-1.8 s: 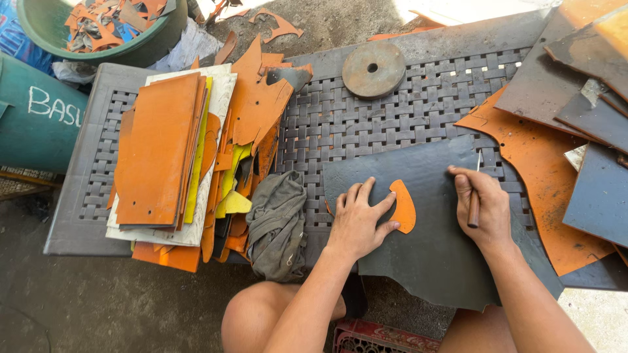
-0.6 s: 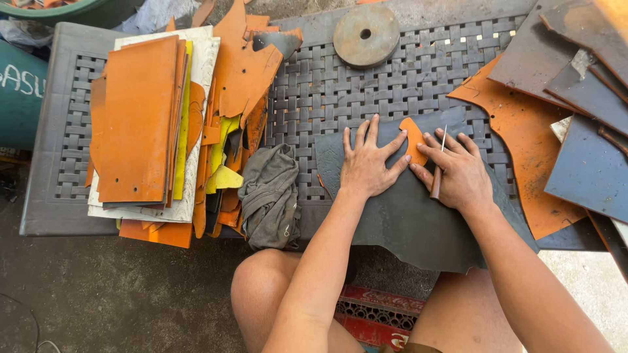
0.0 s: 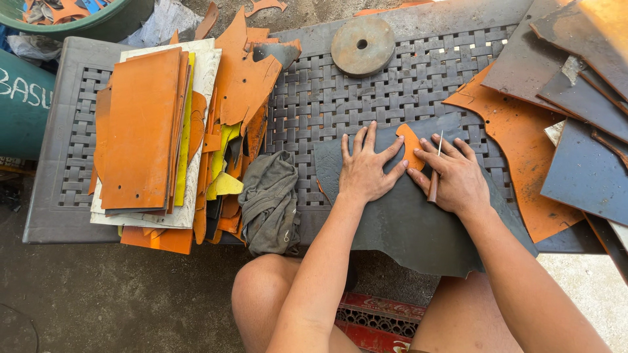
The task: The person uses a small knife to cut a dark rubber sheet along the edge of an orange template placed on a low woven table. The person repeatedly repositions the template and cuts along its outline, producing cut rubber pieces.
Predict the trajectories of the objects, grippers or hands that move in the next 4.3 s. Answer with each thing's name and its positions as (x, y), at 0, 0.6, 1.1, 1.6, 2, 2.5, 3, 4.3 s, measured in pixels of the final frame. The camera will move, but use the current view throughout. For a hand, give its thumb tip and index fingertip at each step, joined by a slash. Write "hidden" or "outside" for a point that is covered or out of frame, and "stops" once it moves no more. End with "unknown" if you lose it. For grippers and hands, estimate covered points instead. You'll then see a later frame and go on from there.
small wooden-handled knife: (435, 175) (436, 174) (437, 174) (437, 174) (436, 175) (438, 176) (445, 163) (457, 198)
left hand: (408, 164)/(403, 140) (393, 161)/(404, 139) (393, 162)/(404, 140) (394, 161)/(403, 140) (394, 163)/(404, 140) (395, 162)/(404, 140) (406, 157)/(410, 143) (400, 163)/(412, 143)
right hand: (411, 173)/(417, 152) (412, 173)/(419, 153) (413, 173)/(420, 153) (412, 174)/(420, 153) (412, 174)/(419, 153) (412, 174)/(420, 154) (419, 168)/(425, 152) (432, 180)/(422, 192)

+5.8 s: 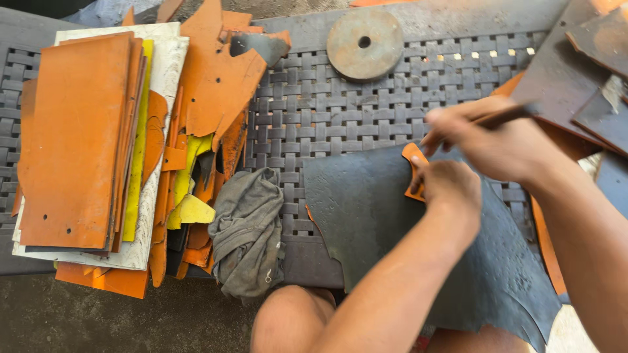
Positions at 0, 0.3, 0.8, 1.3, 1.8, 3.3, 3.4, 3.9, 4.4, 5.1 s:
small curved orange template: (417, 170) (417, 170) (417, 170) (417, 170) (417, 170) (402, 244) (397, 264) (402, 225) (446, 187) (444, 185)
small wooden-handled knife: (486, 123) (425, 138) (426, 136) (398, 157) (414, 106) (476, 240) (477, 243) (481, 237) (475, 228) (474, 226)
left hand: (451, 200)/(446, 195) (457, 206)/(443, 195) (458, 212)/(443, 197) (461, 214)/(450, 205) (454, 212)/(435, 198) (372, 250)/(369, 239) (375, 236)/(379, 229) (396, 249)/(395, 214) (434, 204)/(435, 182) (435, 202)/(437, 178)
right hand: (435, 119)/(431, 142) (393, 155)/(412, 173) (392, 156)/(410, 174) (376, 160)/(398, 153) (380, 125)/(404, 144) (463, 221)/(470, 213) (464, 224)/(470, 215) (453, 224)/(461, 206) (442, 228)/(452, 192) (442, 223)/(452, 190)

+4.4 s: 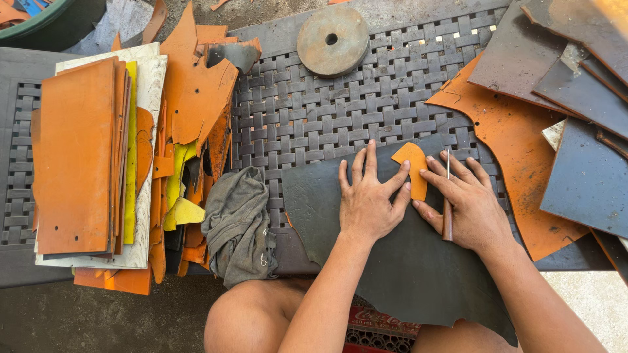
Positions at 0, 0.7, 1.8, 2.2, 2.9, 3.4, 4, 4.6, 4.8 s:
small wooden-handled knife: (447, 205) (446, 204) (447, 204) (447, 204) (476, 149) (456, 100) (472, 121) (486, 239) (443, 248)
left hand: (408, 187)/(409, 166) (409, 185)/(409, 162) (395, 187)/(408, 162) (396, 187)/(408, 162) (406, 179)/(409, 159) (405, 180)/(412, 157) (405, 181)/(412, 154) (405, 182)/(407, 182) (425, 167)/(429, 168)
right hand: (417, 208)/(423, 174) (417, 204)/(423, 172) (417, 205)/(423, 171) (416, 205)/(423, 173) (443, 142)/(433, 145) (425, 101)/(423, 125) (437, 115)/(432, 136) (459, 208)/(447, 211) (427, 225)/(421, 214)

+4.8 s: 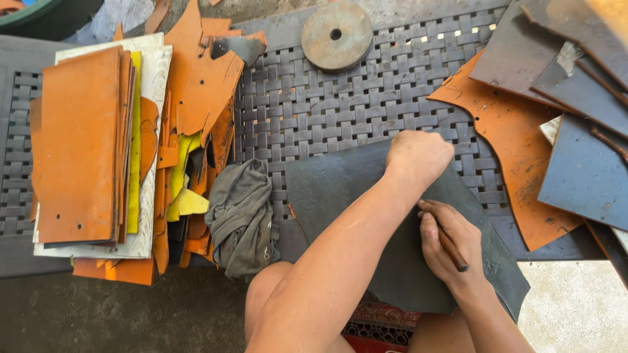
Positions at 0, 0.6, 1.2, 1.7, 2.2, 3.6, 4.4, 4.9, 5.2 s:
small curved orange template: (415, 164) (415, 164) (415, 164) (415, 164) (415, 164) (381, 214) (389, 227) (377, 261) (351, 331)
small wooden-handled knife: (444, 240) (460, 230) (429, 130) (419, 134) (391, 164) (462, 235) (438, 292) (431, 274) (430, 255)
dark rubber sheet: (398, 226) (398, 226) (398, 226) (398, 226) (398, 226) (398, 226) (396, 220) (404, 204) (410, 190)
left hand: (426, 162)/(430, 163) (428, 169)/(434, 170) (460, 191)/(447, 189) (439, 191)/(439, 191) (458, 199)/(445, 194) (391, 245)/(388, 239) (373, 241)/(367, 224) (364, 259)/(355, 252) (328, 331)/(317, 324)
right hand: (429, 217)/(423, 207) (444, 204)/(441, 201) (396, 146)/(413, 163) (393, 154)/(410, 168) (379, 167)/(397, 157) (445, 216)/(455, 210) (422, 275)/(429, 258) (425, 262)/(429, 242) (429, 247)/(435, 225)

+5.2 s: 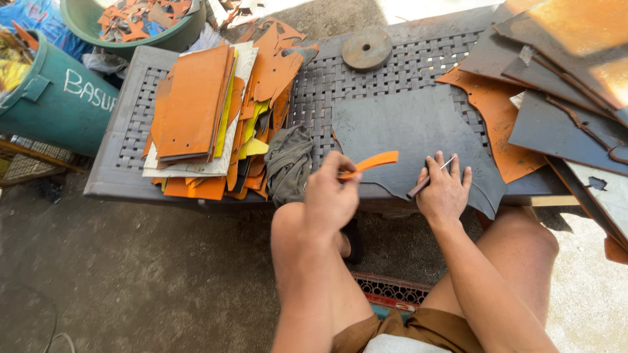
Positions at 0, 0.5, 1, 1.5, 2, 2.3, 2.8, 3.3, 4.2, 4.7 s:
small curved orange template: (373, 162) (356, 174) (364, 146) (361, 142) stops
small wooden-handled knife: (428, 179) (425, 182) (431, 183) (384, 156) stops
left hand: (358, 173)/(351, 170) (340, 167)/(347, 162) (355, 164)/(351, 171) (359, 159)/(350, 135) (358, 161)/(351, 141) (358, 161)/(351, 142) (357, 161)/(351, 143) (346, 161)/(352, 144) stops
right hand: (426, 170)/(431, 159) (422, 172)/(428, 160) (425, 172)/(433, 163) (367, 167)/(366, 142) (362, 166)/(361, 145) (362, 165)/(361, 144) (361, 165)/(362, 144) (361, 167)/(361, 144) stops

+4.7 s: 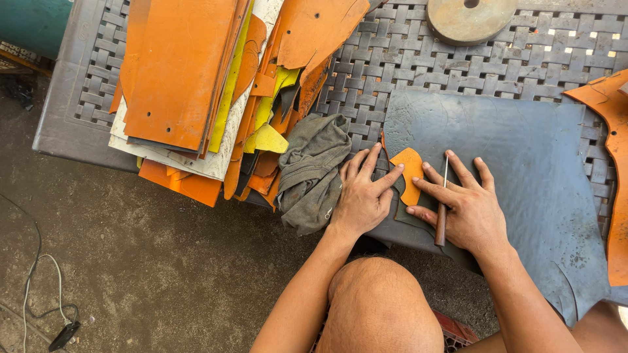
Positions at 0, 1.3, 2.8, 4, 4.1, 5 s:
small wooden-handled knife: (442, 210) (496, 170) (474, 259) (547, 179) (516, 151) (414, 155)
left hand: (387, 189)/(403, 169) (399, 186)/(403, 174) (410, 183)/(410, 183) (439, 194)/(434, 191) (443, 201)/(436, 197) (445, 204)/(437, 189)
right hand: (408, 215)/(415, 181) (459, 150)/(446, 141) (445, 223)/(439, 221) (537, 157)/(506, 165) (469, 127)/(452, 144) (386, 170)/(404, 182)

